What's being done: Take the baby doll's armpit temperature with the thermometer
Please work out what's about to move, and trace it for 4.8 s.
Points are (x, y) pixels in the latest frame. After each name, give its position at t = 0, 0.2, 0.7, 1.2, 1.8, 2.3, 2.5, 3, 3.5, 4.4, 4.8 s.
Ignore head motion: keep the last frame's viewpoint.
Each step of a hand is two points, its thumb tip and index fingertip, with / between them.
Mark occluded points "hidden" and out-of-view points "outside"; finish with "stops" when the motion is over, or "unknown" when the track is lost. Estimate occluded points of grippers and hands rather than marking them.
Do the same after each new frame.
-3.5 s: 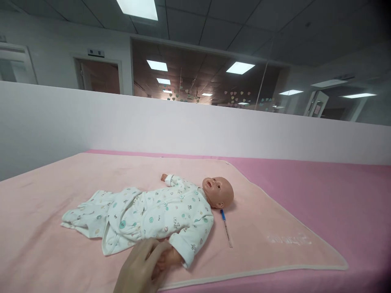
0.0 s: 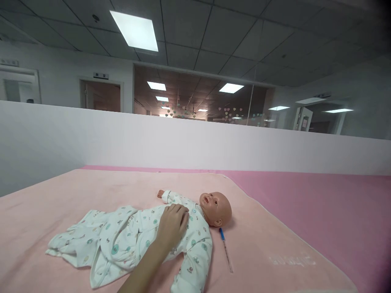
glass thermometer with blue tip: (226, 250) (226, 250) (226, 250) (226, 250) (231, 240) (166, 195) (208, 164) (192, 195) (221, 227) (226, 245) (228, 253)
left hand: (187, 212)/(190, 212) (191, 219)/(193, 213) (201, 236)/(202, 219) (199, 233)/(200, 216) (201, 232)/(207, 221) (154, 200)/(153, 190) (154, 199)/(146, 187) (156, 199)/(154, 189) (187, 213)/(190, 204) (191, 214)/(196, 212) (190, 209)/(195, 206)

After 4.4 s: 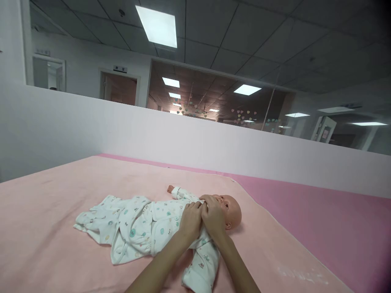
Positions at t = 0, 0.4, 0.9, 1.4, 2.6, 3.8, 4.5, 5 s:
left hand: (200, 213)/(205, 212) (200, 208)/(205, 206) (200, 207)/(203, 207) (199, 215)/(208, 209) (190, 214)/(192, 212) (187, 216)/(190, 214) stops
right hand: (207, 208)/(200, 207) (205, 208)/(198, 205) (203, 212)/(199, 205) (205, 217)/(201, 205) (206, 216)/(199, 208) (200, 213)/(195, 214) stops

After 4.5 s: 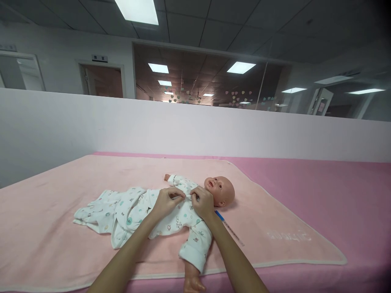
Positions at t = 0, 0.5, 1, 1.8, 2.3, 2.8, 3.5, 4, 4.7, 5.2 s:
left hand: (182, 197)/(187, 198) (184, 198)/(186, 200) (182, 197)/(183, 200) (176, 208)/(169, 210) (173, 207)/(169, 208) (173, 209)/(170, 208) (173, 211)/(172, 210) (173, 212)/(172, 211) (176, 197)/(175, 201) (173, 188)/(168, 196)

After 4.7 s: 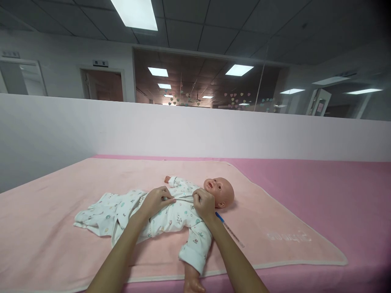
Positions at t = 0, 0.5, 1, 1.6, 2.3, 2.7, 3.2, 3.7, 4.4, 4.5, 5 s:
glass thermometer with blue tip: (230, 230) (230, 230) (230, 230) (227, 227) (198, 195) hidden hidden hidden hidden hidden hidden
left hand: (176, 199)/(174, 202) (173, 190)/(167, 198) (195, 189)/(196, 191) (190, 182)/(189, 191) (184, 179)/(184, 177) (181, 179)/(182, 179) (175, 183)/(180, 177) (170, 185)/(173, 181) (172, 189)/(171, 183) stops
right hand: (199, 194)/(194, 198) (198, 195)/(194, 199) (200, 195)/(196, 201) (234, 232)/(235, 232) (206, 197)/(203, 204) (190, 187)/(188, 190) (190, 186)/(187, 189) (189, 189)/(187, 191) (221, 176)/(217, 174) (229, 179)/(226, 177) (227, 182)/(219, 183)

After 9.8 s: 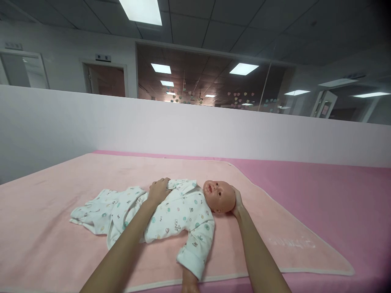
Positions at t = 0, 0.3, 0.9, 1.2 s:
left hand: (170, 189)/(170, 182) (170, 188)/(171, 182) (192, 195)/(193, 191) (187, 186)/(188, 189)

